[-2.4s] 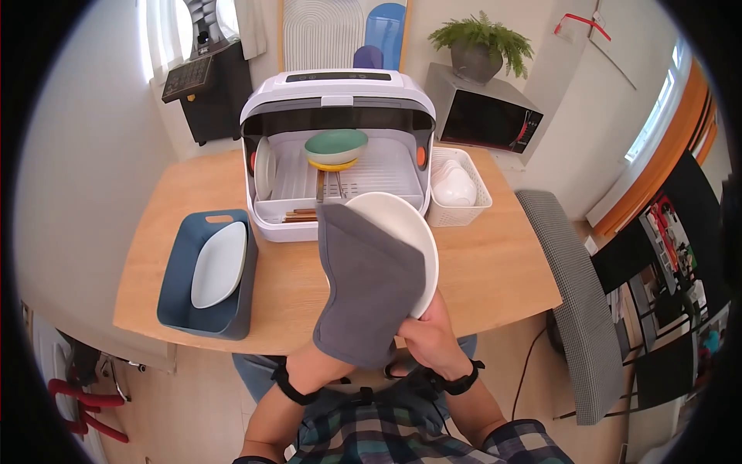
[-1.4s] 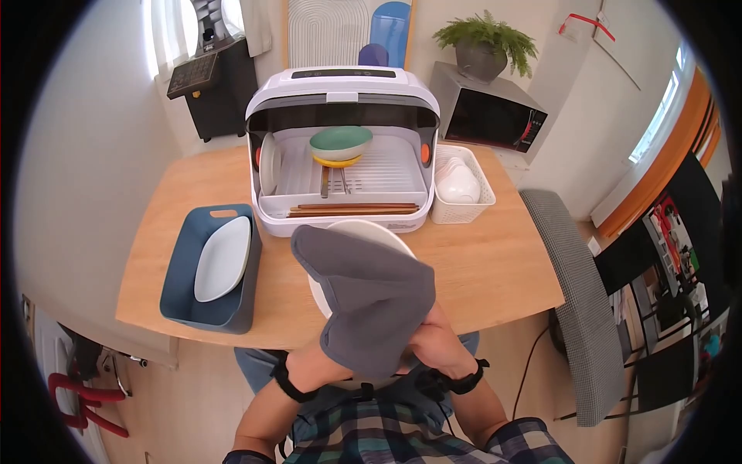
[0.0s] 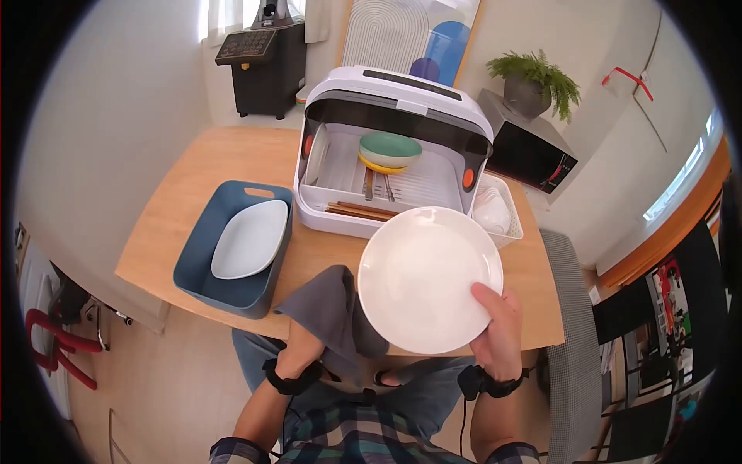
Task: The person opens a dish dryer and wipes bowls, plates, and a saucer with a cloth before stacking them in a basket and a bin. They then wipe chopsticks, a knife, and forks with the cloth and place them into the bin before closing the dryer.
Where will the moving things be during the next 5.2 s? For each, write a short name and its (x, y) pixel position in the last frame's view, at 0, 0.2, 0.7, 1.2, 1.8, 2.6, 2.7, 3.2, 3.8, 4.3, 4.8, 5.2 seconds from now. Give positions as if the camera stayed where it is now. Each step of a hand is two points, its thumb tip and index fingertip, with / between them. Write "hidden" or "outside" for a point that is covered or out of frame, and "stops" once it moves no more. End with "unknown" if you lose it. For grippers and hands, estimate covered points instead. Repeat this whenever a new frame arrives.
grey cloth: (330, 313) (354, 352) (333, 324) (331, 324) (331, 320) (333, 320) (329, 320) (322, 280) (406, 284) (382, 277) (399, 295) (357, 290)
large round white plate: (429, 280) (333, 255) (257, 226) (256, 232) (246, 244) stops
small white saucer: (317, 154) (317, 154) (317, 154) (317, 154) (317, 154) (334, 150) (352, 153) (407, 267) (440, 265) (426, 279) (429, 259) (417, 295)
left hand: (337, 307)/(333, 284) (344, 322)/(346, 296) (341, 320)/(342, 294) (341, 322)/(346, 299) (345, 319)/(346, 294) (348, 316)/(349, 299) (349, 319)/(354, 294) (358, 307)/(363, 284) (420, 330)/(433, 298) (399, 327)/(412, 292) (410, 345)/(420, 308) (373, 313)/(375, 277)
right hand: (475, 284)/(459, 270) (382, 237)/(365, 224) (278, 205)/(285, 193) (286, 211)/(296, 198) (286, 200)/(298, 204) (342, 154)/(338, 160) (366, 163)/(357, 158) (415, 307)/(411, 261) (424, 324)/(430, 262) (424, 331)/(431, 266) (417, 339)/(407, 286) (419, 339)/(416, 287)

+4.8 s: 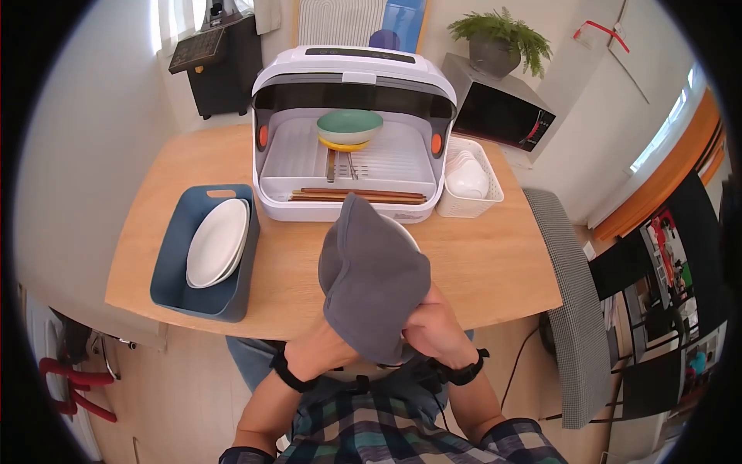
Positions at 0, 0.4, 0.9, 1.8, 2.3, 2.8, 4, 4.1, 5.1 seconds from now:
grey cloth: (371, 278) (327, 279) (329, 280) (303, 305) (303, 304) (305, 302) (307, 302) stops
small white saucer: (400, 235) (392, 276) (377, 265) (217, 222) (219, 236) (210, 234) stops
mint green bowl: (349, 122) (349, 122) (349, 122) (349, 122) (349, 122) (349, 122) (346, 111) (348, 111) (426, 254)
cream shallow bowl: (348, 137) (348, 137) (348, 137) (348, 137) (348, 137) hidden (341, 127) (343, 126) (406, 282)
left hand: (391, 331)/(395, 290) (348, 301)/(343, 263) (335, 288)/(334, 262) (302, 309)/(311, 293) (301, 307)/(308, 291) (302, 309)/(311, 296) (300, 306)/(309, 292) (300, 306)/(308, 293) (292, 298)/(294, 285)
right hand: (397, 323)/(379, 268) (399, 323)/(389, 268) (400, 276)/(393, 263) (231, 207)/(234, 197) (239, 218)/(239, 197) (292, 141)/(300, 164) (373, 125)/(372, 131) (376, 126)/(375, 132) (464, 242)/(463, 241)

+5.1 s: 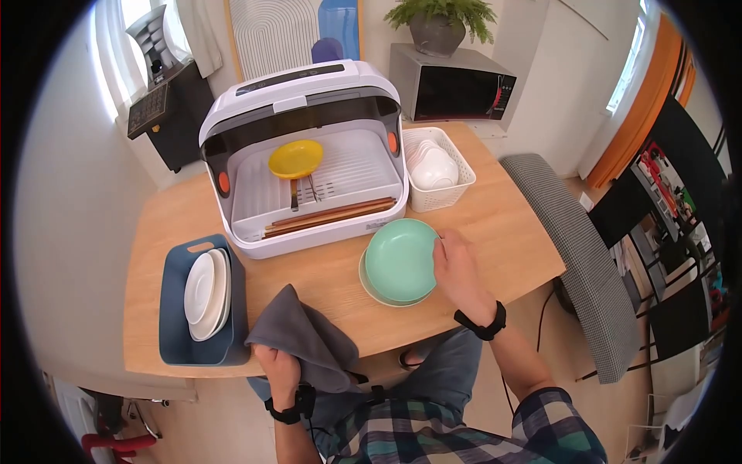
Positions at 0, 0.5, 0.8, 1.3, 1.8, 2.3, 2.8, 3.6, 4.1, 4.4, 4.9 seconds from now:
grey cloth: (304, 336) (261, 315) (316, 298) (305, 298) (283, 293) (307, 298) (283, 310) (289, 335) stops
mint green bowl: (402, 260) (343, 256) (296, 263) (322, 264) (339, 292) (302, 256) (333, 268) (194, 276) (193, 285) stops
cream shallow bowl: (388, 292) (400, 273) (406, 262) stops
yellow bowl: (296, 159) (296, 159) (296, 159) (296, 159) (296, 159) (296, 159) (296, 159) (296, 159) (288, 161) (304, 157) (313, 152)
left hand: (285, 331)/(285, 318) (270, 314)/(264, 299) (340, 308)/(341, 288) (325, 321)/(322, 295) (279, 288)/(275, 273) (341, 310)/(335, 287) (294, 312)/(283, 289) (288, 337)/(285, 320) (292, 335)/(288, 320) (291, 334)/(288, 319) (287, 334)/(279, 316)
right hand: (440, 238)/(440, 236) (379, 275)/(380, 243) (337, 305)/(336, 252) (351, 313)/(350, 262) (362, 305)/(357, 273) (342, 299)/(333, 268) (370, 283)/(362, 260) (197, 253)/(203, 247) (281, 163)/(295, 171) (315, 161)/(326, 170) (319, 175)/(316, 178)

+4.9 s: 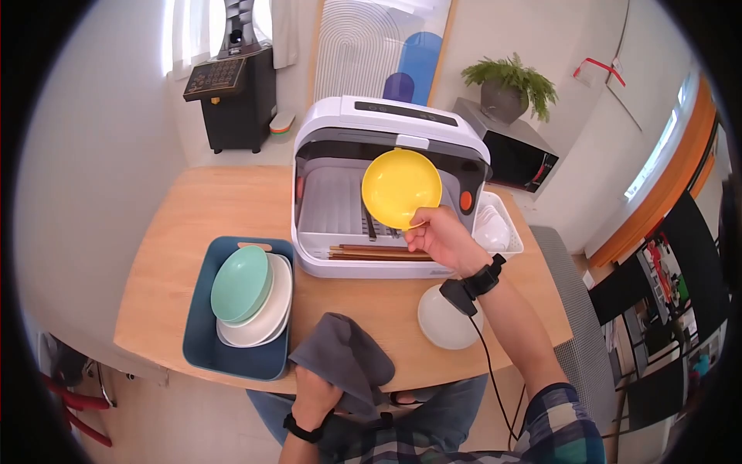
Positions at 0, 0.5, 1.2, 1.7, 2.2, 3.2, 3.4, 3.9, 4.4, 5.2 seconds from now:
grey cloth: (344, 357) (349, 349) (404, 327) (406, 327) (394, 340) (399, 338) (372, 322) (373, 358) (371, 371) (367, 360)
yellow bowl: (401, 189) (390, 313) (430, 312) (427, 309) (428, 318) (426, 331) (417, 335) (303, 284) (239, 268) (238, 289)
left hand: (344, 359)/(342, 340) (351, 355)/(359, 337) (423, 339)/(433, 326) (402, 357)/(408, 340) (415, 354)/(420, 336) (385, 330)/(380, 314) (357, 330)/(349, 312) (359, 352)/(351, 336) (356, 355)/(347, 334) (345, 364)/(330, 334)
right hand: (413, 215)/(406, 216) (428, 322)/(427, 315) (424, 359)/(428, 314) (433, 348)/(431, 322) (443, 349)/(436, 319) (452, 334)/(447, 315) (449, 340)/(439, 322) (352, 265)/(348, 231) (259, 241)/(265, 232) (489, 318)/(488, 325)

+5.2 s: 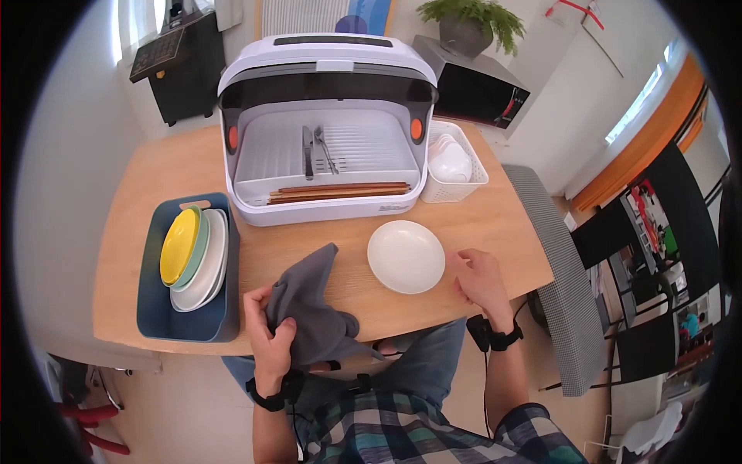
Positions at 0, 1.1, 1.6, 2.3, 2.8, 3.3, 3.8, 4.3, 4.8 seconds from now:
grey cloth: (311, 311) (325, 246) (322, 248) (311, 234) (328, 248) (315, 328) (304, 320) (304, 320) (296, 300)
cream shallow bowl: (406, 256) (367, 258) (354, 244) (375, 272) (359, 288) (304, 242) (175, 224) (174, 239) (175, 239)
left hand: (288, 317)/(269, 285) (349, 275)/(364, 238) (364, 284)/(373, 248) (346, 284)/(375, 241) (321, 271)/(332, 231) (300, 300)/(289, 278) (300, 303)/(285, 282) (299, 302)/(284, 281) (279, 295)/(260, 272)
right hand: (451, 256)/(452, 265) (387, 294)/(376, 257) (382, 285)/(378, 242) (405, 276)/(391, 254) (386, 279)/(376, 263) (351, 221)/(338, 209) (181, 206)/(179, 196) (167, 206)/(180, 207) (341, 275)/(333, 261)

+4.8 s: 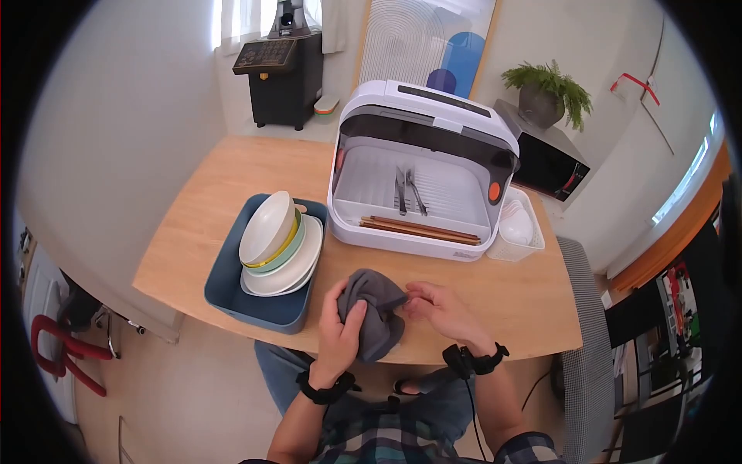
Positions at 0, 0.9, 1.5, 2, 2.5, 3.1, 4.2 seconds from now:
grey cloth: (374, 311) (435, 292) (457, 294) (489, 326) (483, 320) stops
left hand: (362, 303)/(347, 280) (399, 283)/(386, 250) (409, 297)/(408, 296) (433, 322)/(431, 312) (404, 281)/(411, 266) (418, 243)/(409, 222) (408, 237)/(412, 229)
right hand: (413, 300)/(406, 288) (470, 306)/(458, 307) (511, 297)/(506, 287) (522, 311)/(515, 295) (514, 319)/(508, 302) (503, 316)/(498, 299) (492, 322)/(491, 303)

